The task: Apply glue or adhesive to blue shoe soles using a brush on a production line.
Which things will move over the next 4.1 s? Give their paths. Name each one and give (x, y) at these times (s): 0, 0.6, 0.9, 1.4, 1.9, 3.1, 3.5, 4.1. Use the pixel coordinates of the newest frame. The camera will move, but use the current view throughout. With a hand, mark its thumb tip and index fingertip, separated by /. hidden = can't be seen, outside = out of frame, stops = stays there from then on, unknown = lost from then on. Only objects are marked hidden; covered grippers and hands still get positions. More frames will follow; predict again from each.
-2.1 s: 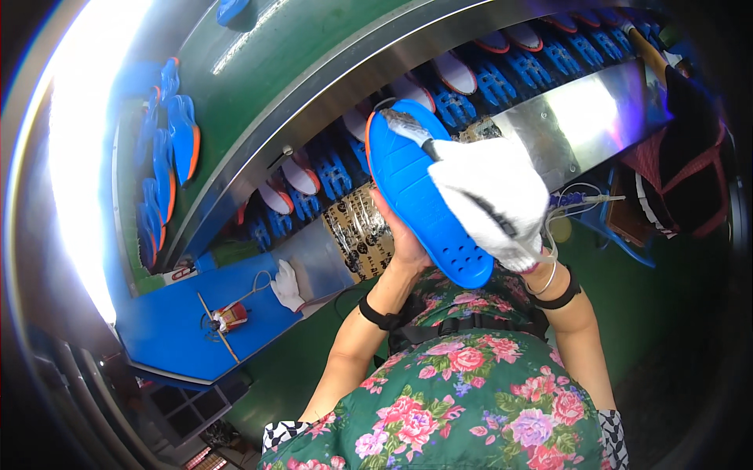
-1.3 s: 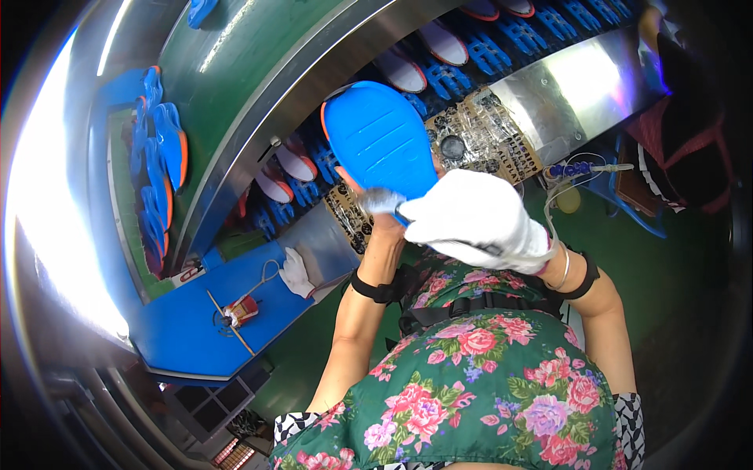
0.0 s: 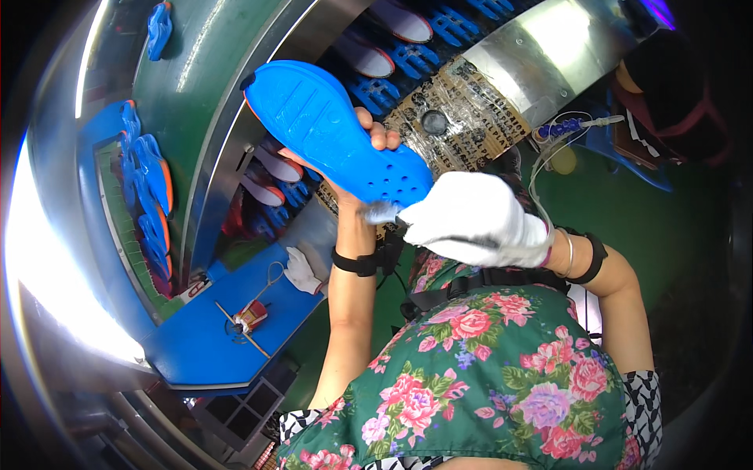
glue brush with tube: (402, 217) (407, 214) (408, 223) (434, 181) (448, 158) (369, 151) (380, 148) (376, 182)
blue shoe sole with orange trim: (335, 139) (365, 134) (389, 137) (398, 144) (429, 156) (394, 120) (372, 109) (338, 104)
left hand: (281, 155)/(350, 104) (288, 125)/(391, 95) (311, 114)/(410, 105) (340, 121)/(413, 110) (401, 152)/(441, 144) (385, 149)/(430, 129) (357, 140)/(425, 108) (316, 151)/(409, 87)
right hand: (428, 239)/(417, 233) (434, 238)/(420, 233) (435, 242)/(419, 239) (453, 186)/(443, 172) (463, 169)/(457, 159) (414, 190)/(376, 170) (419, 190)/(398, 167) (418, 211)/(392, 199)

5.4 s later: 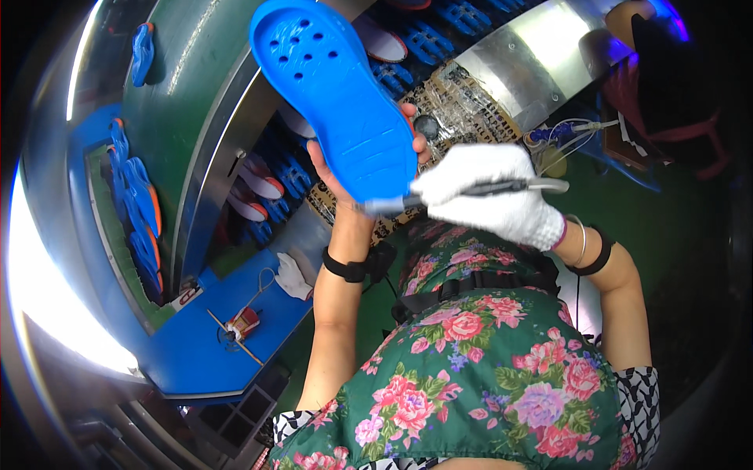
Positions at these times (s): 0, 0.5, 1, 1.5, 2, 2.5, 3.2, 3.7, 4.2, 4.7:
glue brush with tube: (416, 200) (414, 205) (403, 229) (389, 88) (416, 143) (425, 158) (447, 141) (448, 147) (367, 155) (341, 174)
blue shoe sole with orange trim: (341, 106) (366, 110) (372, 113) (375, 133) (164, 131) (147, 147) stops
blue shoe sole with orange trim: hidden hidden hidden hidden hidden hidden outside (300, 129) (376, 161) (375, 143)
left hand: (305, 143)/(397, 102) (296, 139)/(399, 95) (312, 130)/(404, 95) (328, 152)/(399, 125) (151, 179)/(181, 107) (175, 158)/(203, 107) outside (320, 145)/(299, 123) (303, 171)/(360, 115) (314, 174)/(369, 119)
right hand: (434, 209)/(430, 197) (440, 223)/(434, 215) (428, 242)/(424, 236) (422, 117)/(400, 106) (432, 147)/(420, 130) (436, 161)/(427, 152) (459, 145)/(452, 131) (468, 149)/(449, 137) (399, 182)/(382, 149) (392, 203)/(369, 188)

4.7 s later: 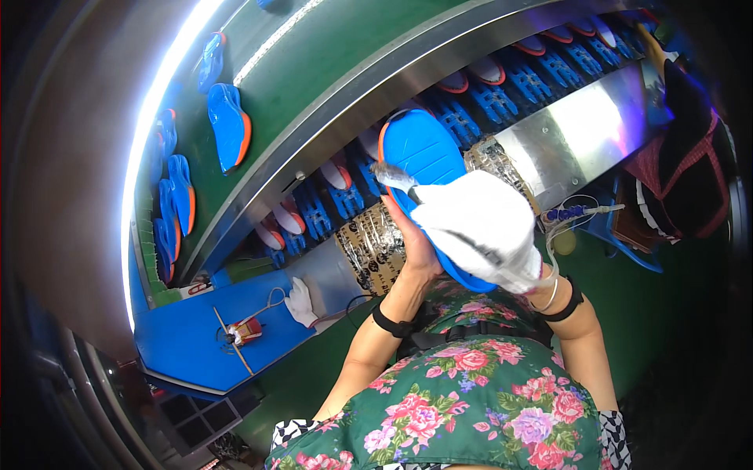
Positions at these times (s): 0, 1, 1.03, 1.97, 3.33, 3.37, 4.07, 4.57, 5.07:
glue brush with tube: (418, 194) (434, 218) (437, 212) (445, 237) (454, 267) (456, 271) (496, 191) (498, 212) (483, 169)
blue shoe sole with orange trim: (433, 188) (407, 177) (408, 177) (380, 170) (442, 183) (444, 184) (456, 205) (461, 195) (452, 190)
left hand: (380, 199)/(429, 169) (354, 191)/(422, 162) (350, 191)/(423, 163) (331, 186)/(405, 143) (377, 155)/(464, 165) (380, 155)/(464, 166) (435, 186)/(469, 185) (406, 196)/(461, 191) (428, 198)/(466, 185)
right hand: (450, 227)/(439, 207) (457, 236)/(451, 218) (460, 237)/(456, 218) (465, 254)/(463, 247) (472, 292)/(457, 285) (473, 295)/(458, 288) (507, 204)/(504, 187) (508, 235)/(507, 220) (503, 216)/(496, 195)

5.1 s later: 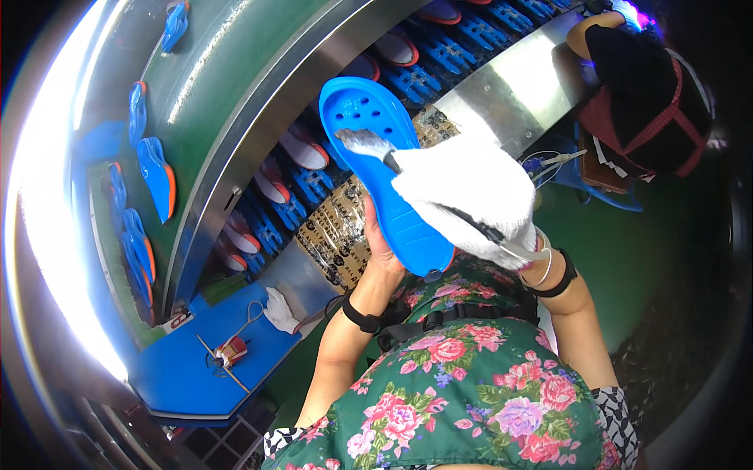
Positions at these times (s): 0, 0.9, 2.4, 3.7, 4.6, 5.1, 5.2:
glue brush with tube: (394, 160) (403, 159) (396, 242) (387, 237) (395, 200) stops
blue shoe sole with orange trim: (386, 176) (368, 161) (347, 140) (370, 134) (324, 181) (157, 157) (157, 157)
left hand: (359, 193)/(404, 166) (347, 182)/(399, 145) (300, 168)/(383, 122) (318, 155)/(408, 135) (271, 224)/(344, 168) (160, 198)/(191, 148) (175, 195)/(198, 152)
right hand: (429, 207)/(414, 187) (423, 198)/(411, 179) (418, 260)/(412, 254) (410, 259)/(407, 252) (423, 209)/(413, 192) (405, 202)/(397, 191) (410, 200)/(403, 190)

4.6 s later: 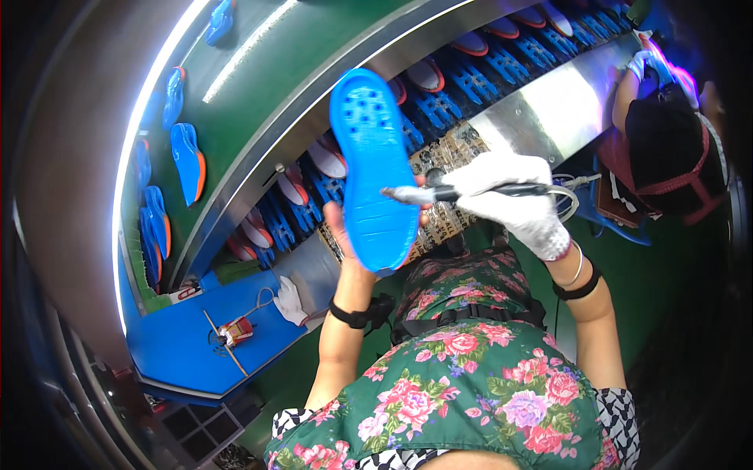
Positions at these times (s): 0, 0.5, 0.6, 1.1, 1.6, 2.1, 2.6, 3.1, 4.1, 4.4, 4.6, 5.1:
glue brush with tube: (445, 193) (432, 201) (434, 201) (454, 200) (475, 205) (442, 191) (449, 144) (409, 151) (393, 139) (402, 163) (394, 201) (409, 188)
blue shoe sole with orange trim: (375, 170) (207, 111) stops
blue shoe sole with orange trim: hidden hidden hidden hidden (324, 34) (325, 24) (334, 148) (407, 177) (394, 177) (390, 179) (385, 171) (369, 165)
left hand: (316, 204)/(392, 163) (200, 163)/(238, 123) (218, 163)/(245, 128) (380, 1)/outside (288, 90)/(277, 97) (319, 70)/(305, 64) (340, 163)/(325, 145) (341, 184)/(400, 146) (340, 178)/(399, 153) (340, 183)/(397, 160) (329, 180)/(395, 158) (313, 180)/(405, 163)
right hand: (467, 204)/(461, 188) (441, 204)/(434, 193) (444, 203)/(439, 193) (462, 203)/(458, 193) (483, 207)/(478, 196) (452, 193)/(447, 181) (470, 153)/(460, 134) (429, 170)/(423, 146) (422, 189)/(398, 167) (427, 204)/(409, 186) (414, 225)/(399, 210) (429, 221)/(420, 212)

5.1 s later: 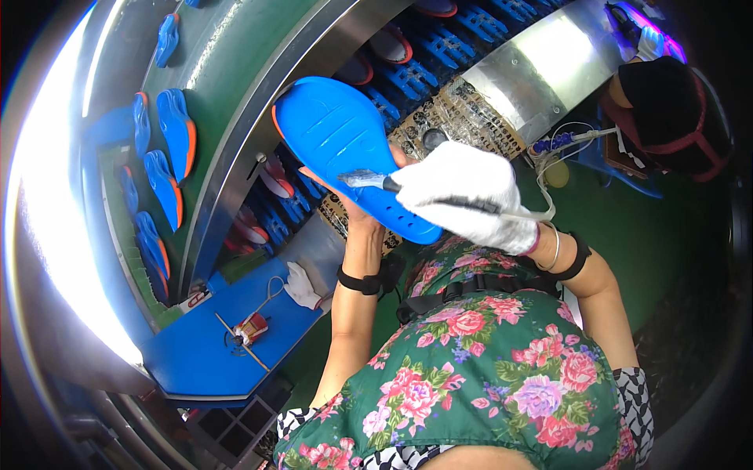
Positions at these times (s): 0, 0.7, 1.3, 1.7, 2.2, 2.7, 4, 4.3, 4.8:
glue brush with tube: (394, 183) (405, 200) (432, 198) (432, 219) (441, 226) (451, 171) (427, 105) (425, 123) (419, 149)
blue shoe sole with orange trim: (351, 156) (328, 146) (349, 134) (384, 140) (391, 146) (415, 170) (405, 145) (395, 138) (375, 103)
left hand: (298, 178)/(388, 146) (280, 181)/(353, 139) (287, 155)/(368, 108) (312, 131)/(407, 116) (339, 129)/(417, 128) (409, 172)/(425, 161) (383, 165)/(418, 135) (374, 152)/(417, 119) (341, 135)/(408, 87)
right hand: (418, 213)/(408, 207) (428, 222)/(421, 210) (448, 222)/(443, 212) (451, 245)/(438, 237) (460, 228)/(451, 218) (468, 188)/(460, 175) (456, 154)/(441, 130) (447, 160)/(438, 139) (439, 186)/(427, 170)

